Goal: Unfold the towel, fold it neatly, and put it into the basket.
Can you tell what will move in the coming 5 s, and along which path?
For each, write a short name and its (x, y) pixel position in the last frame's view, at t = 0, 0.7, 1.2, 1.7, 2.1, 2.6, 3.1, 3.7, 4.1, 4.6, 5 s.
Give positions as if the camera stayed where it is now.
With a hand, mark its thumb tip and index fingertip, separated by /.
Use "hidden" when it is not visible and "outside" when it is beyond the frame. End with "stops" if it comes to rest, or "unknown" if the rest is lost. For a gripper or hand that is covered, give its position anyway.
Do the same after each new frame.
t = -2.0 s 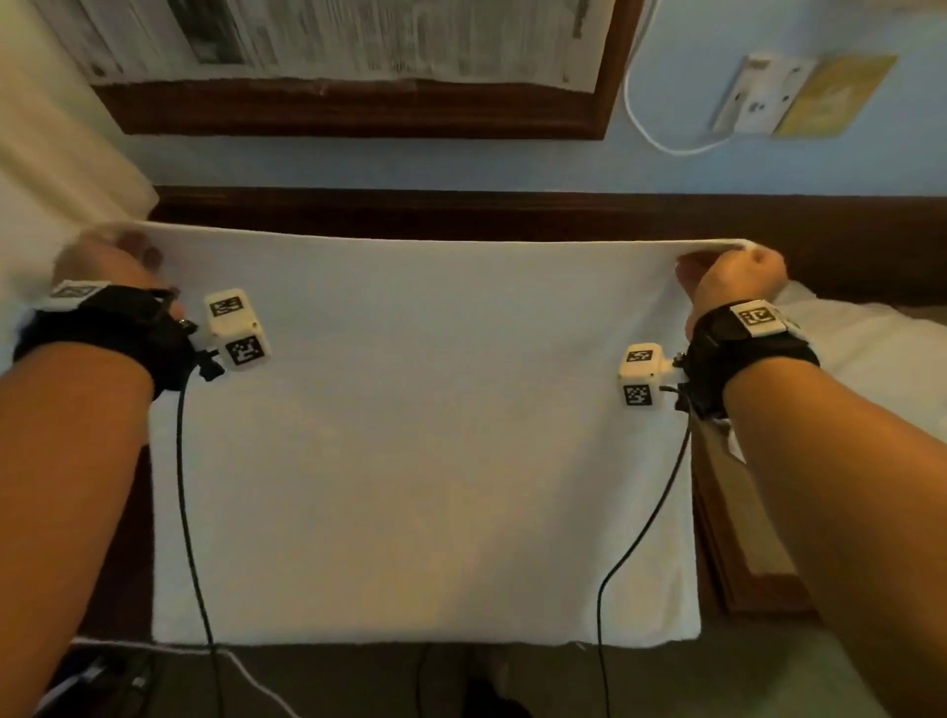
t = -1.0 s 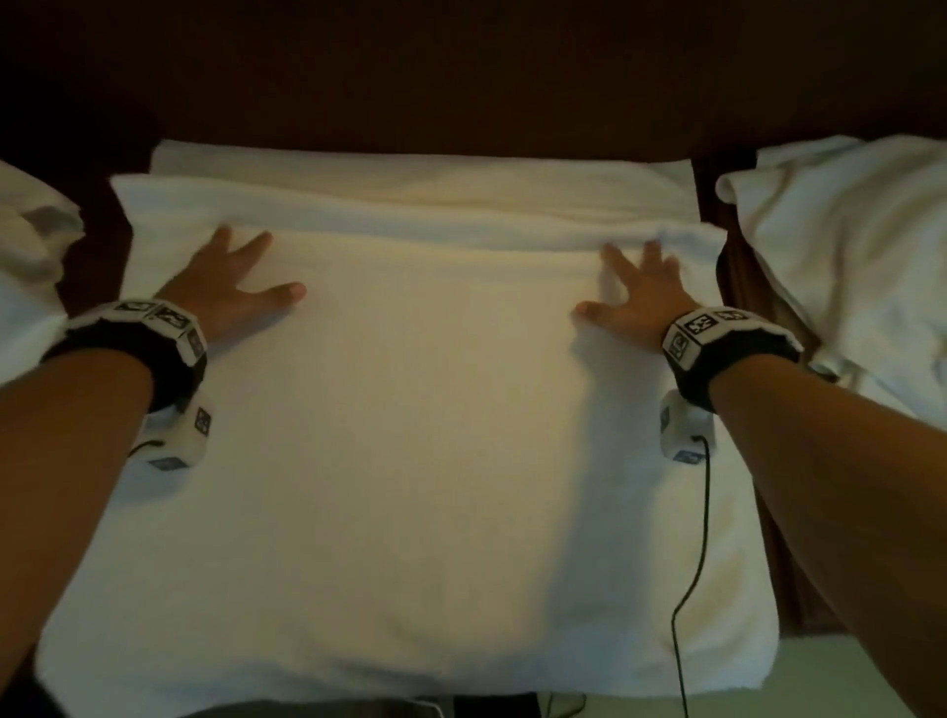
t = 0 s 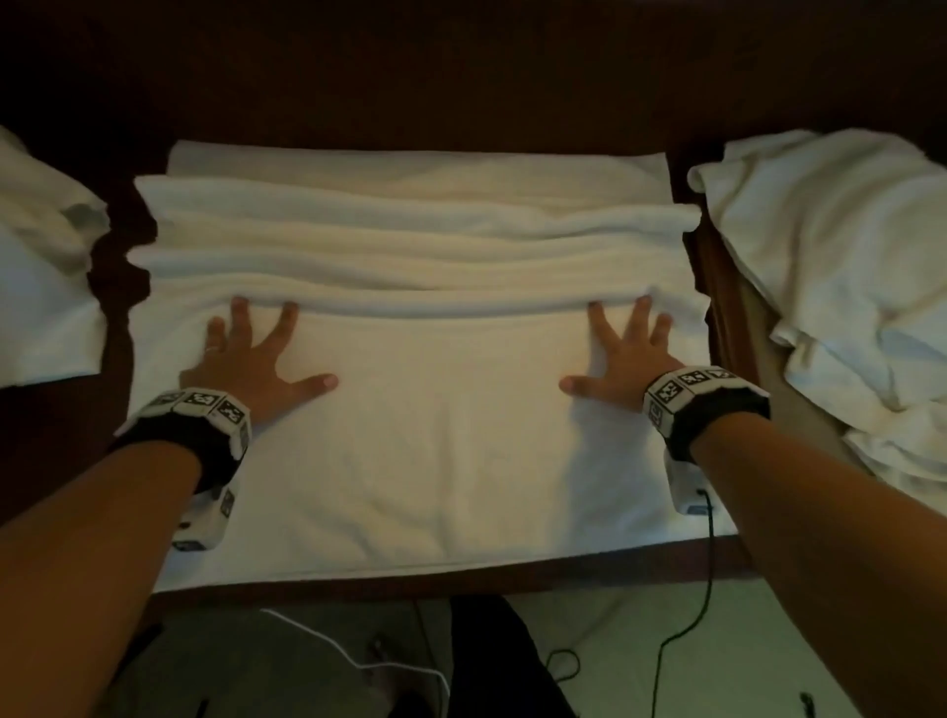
white hotel towel: (429, 363) (417, 379) (408, 464) (395, 518) (392, 519) (414, 398) (421, 341) (396, 439) (404, 445) stops
left hand: (339, 378)/(294, 302) (320, 547)/(292, 453) (218, 652)/(275, 559) (181, 643)/(213, 607) (125, 604)/(147, 608) (140, 399)/(176, 373) (202, 363)/(199, 318) (308, 561)/(269, 484) (250, 502)/(203, 435) (332, 531)/(304, 463) (334, 529)/(303, 457)
right hand: (562, 384)/(596, 305) (555, 539)/(574, 437) (635, 592)/(596, 529) (682, 626)/(659, 606) (698, 584)/(684, 576) (683, 393)/(664, 400) (648, 328)/(639, 308) (530, 499)/(559, 430) (415, 535)/(425, 458) (619, 471)/(650, 411) (545, 449)/(557, 385)

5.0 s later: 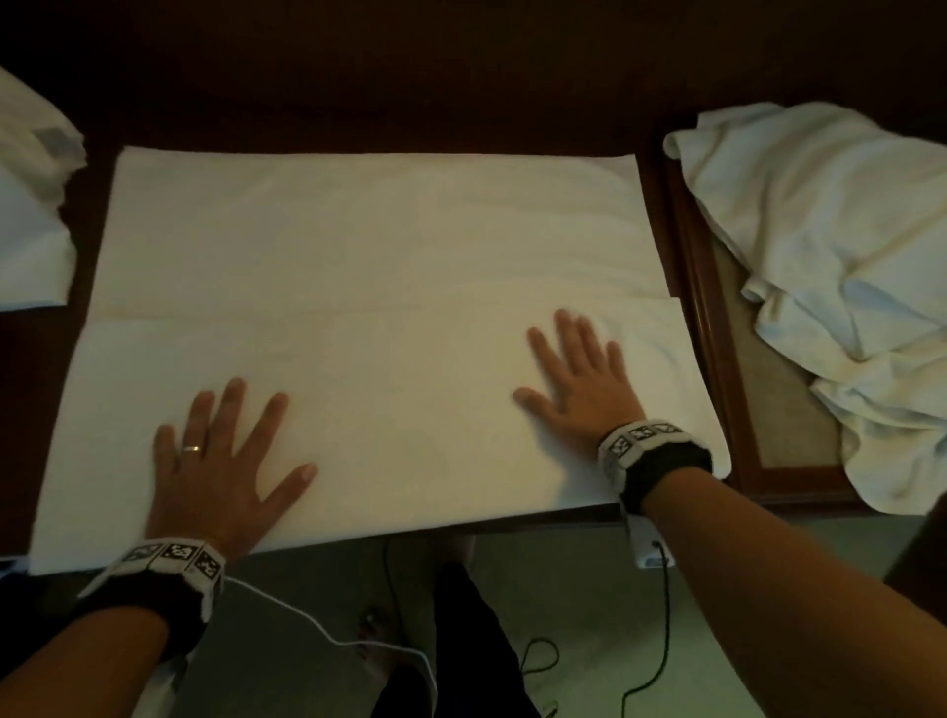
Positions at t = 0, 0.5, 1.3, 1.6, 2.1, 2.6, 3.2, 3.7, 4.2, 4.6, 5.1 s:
white hotel towel: (382, 333) (382, 333) (382, 333) (406, 324) (431, 234) (386, 315) (374, 430) (386, 432) (383, 381) (379, 373) (354, 382)
left hand: (305, 465)/(275, 395) (311, 460)/(263, 376) (277, 312)/(275, 267) (269, 238)/(275, 193) (266, 181)/(255, 156) (210, 233)/(181, 208) (232, 527)/(251, 455) (309, 524)/(339, 462) (321, 456)/(341, 392) (308, 462)/(339, 406) (171, 483)/(172, 450)
right hand: (522, 390)/(535, 329) (515, 419)/(531, 359) (568, 310)/(559, 283) (572, 250)/(565, 205) (574, 171)/(580, 153) (652, 215)/(655, 209) (650, 497)/(642, 461) (625, 504)/(578, 440) (533, 444)/(501, 380) (531, 445)/(498, 390) (461, 446)/(399, 398)

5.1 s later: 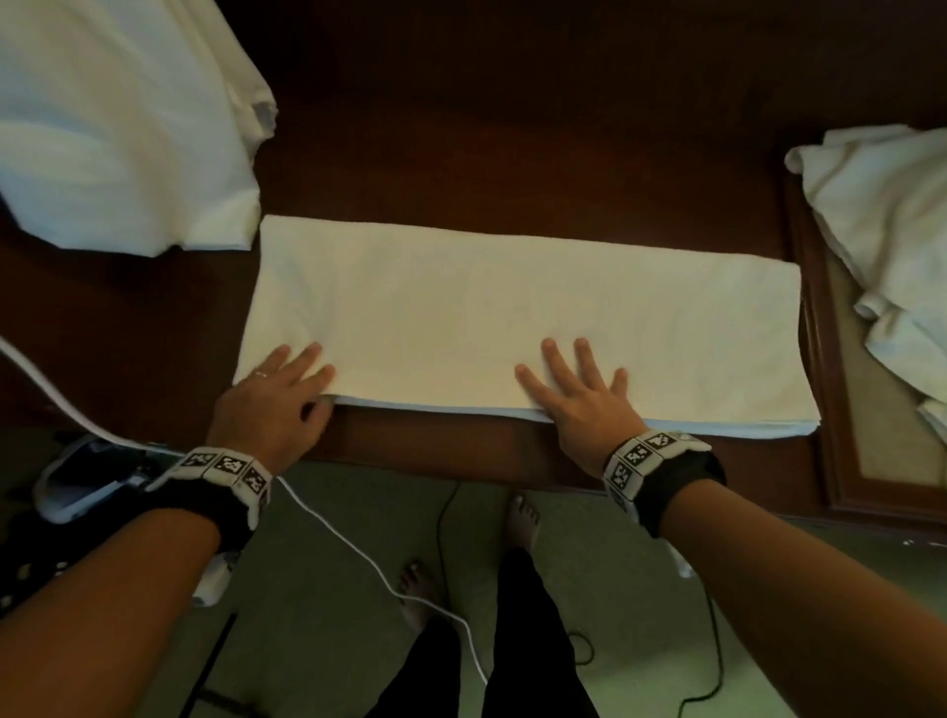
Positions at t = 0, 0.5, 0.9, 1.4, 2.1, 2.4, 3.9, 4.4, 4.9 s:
white hotel towel: (528, 329) (490, 331) (483, 332) (490, 332) (606, 289) (673, 258) (631, 289) (638, 289) (624, 295)
left hand: (327, 407)/(327, 380) (396, 390)/(386, 327) (564, 401)/(568, 341) (609, 400)/(574, 344) (588, 367)/(563, 333) (530, 341)/(513, 316) (515, 385)/(537, 350) (581, 340)/(563, 311) (598, 324)/(577, 269)
right hand: (572, 413)/(522, 362) (585, 428)/(541, 373) (756, 458)/(731, 413) (766, 391)/(783, 369) (905, 179)/(905, 155) (909, 68)/(912, 27) (660, 443)/(661, 404) (668, 381)/(670, 366) (634, 361)/(654, 329)

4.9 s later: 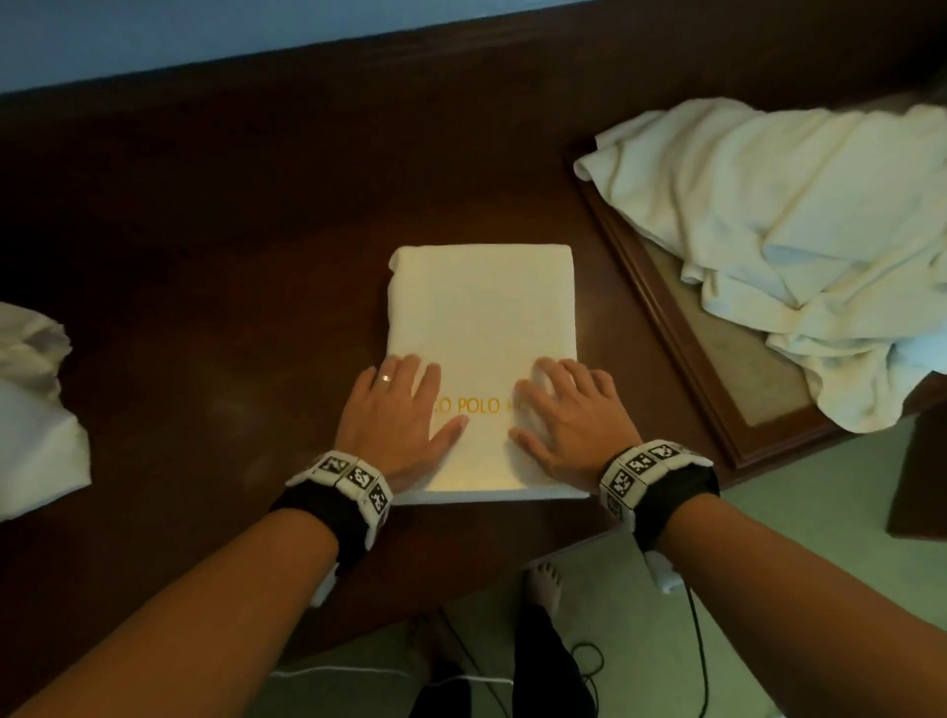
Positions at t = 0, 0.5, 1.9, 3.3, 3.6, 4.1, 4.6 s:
white hotel towel: (482, 366) (481, 368) outside outside outside outside outside
left hand: (465, 414)/(429, 360) (427, 307)/(410, 260) outside outside outside outside outside
right hand: (513, 431)/(521, 385) (521, 336)/(527, 285) outside outside outside outside outside

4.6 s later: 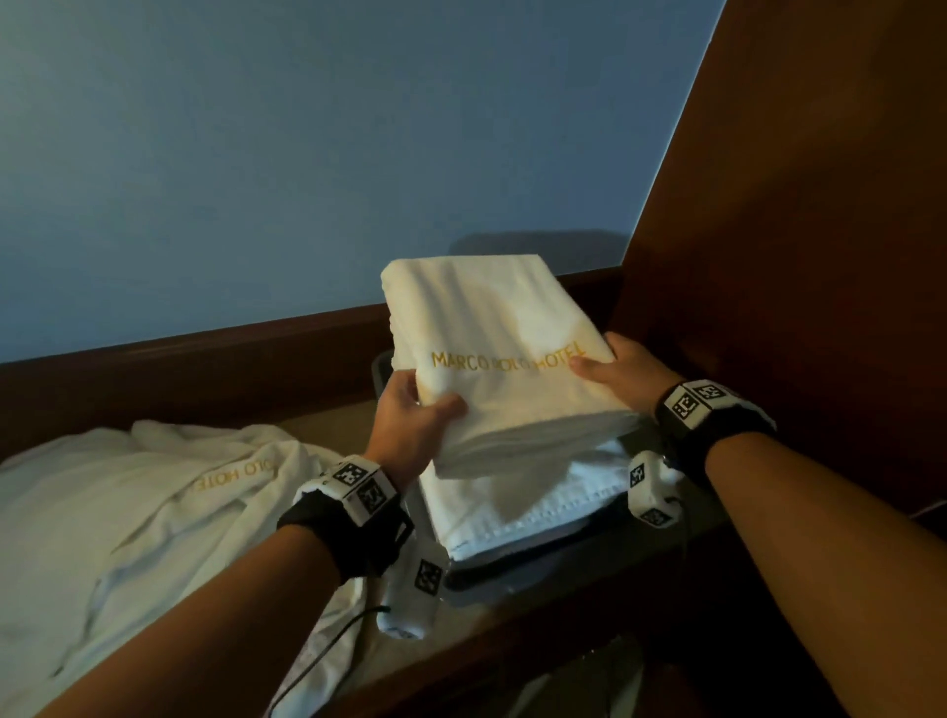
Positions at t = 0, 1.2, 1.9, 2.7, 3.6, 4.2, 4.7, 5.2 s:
white hotel towel: (499, 355) (493, 373) (503, 380) (414, 396) stops
white hotel towel: (141, 540) (141, 540) (141, 540) (141, 540) (197, 579) (152, 568) outside outside
left hand: (472, 407)/(442, 386) (455, 367)/(425, 305) (509, 425)/(478, 368) (346, 525)/(337, 510) (145, 499)/(151, 478) (94, 387)/(109, 393) outside unknown
right hand: (567, 361)/(576, 355) (499, 355)/(483, 298) (528, 396)/(521, 346) (491, 417)/(499, 408) (277, 472)/(291, 446) (139, 437)/(152, 413) outside unknown

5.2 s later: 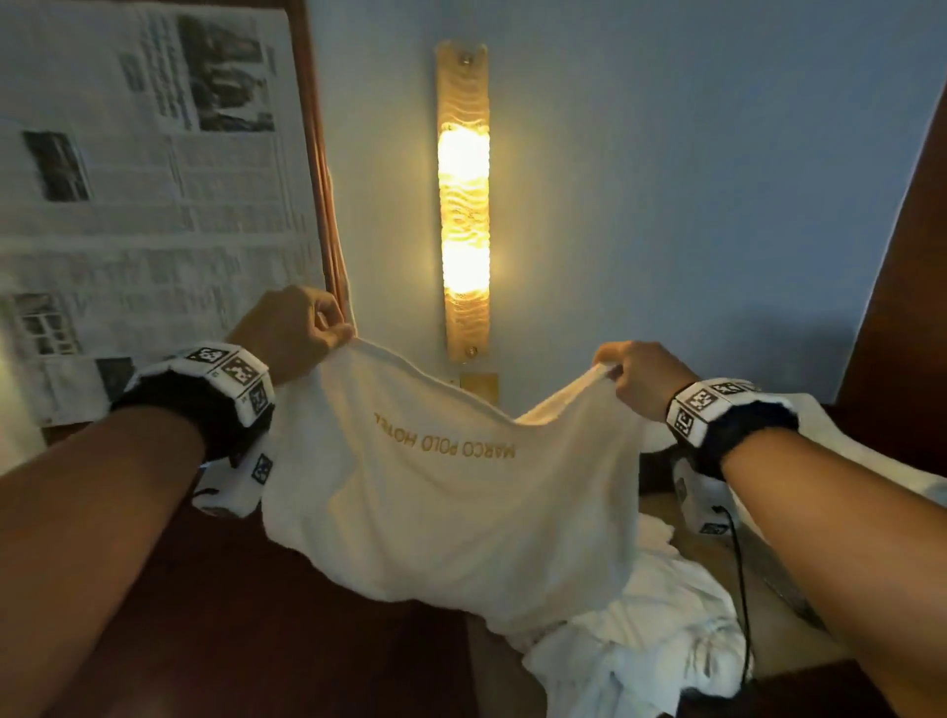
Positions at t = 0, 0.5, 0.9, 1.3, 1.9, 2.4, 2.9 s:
white hotel towel: (466, 496) (506, 493) (452, 483) (379, 540) (142, 565) (158, 606) (310, 525)
left hand: (354, 328)/(341, 335) (490, 346)/(486, 365) (449, 313)/(429, 348) (283, 302)/(299, 332) outside outside/(0, 347) (25, 262)/(84, 278)
right hand: (621, 378)/(599, 379) (510, 335)/(533, 343) (545, 317)/(541, 330) (296, 290)/(310, 319) (214, 400)/(208, 422) outside/(57, 326) (393, 438)/(404, 461)

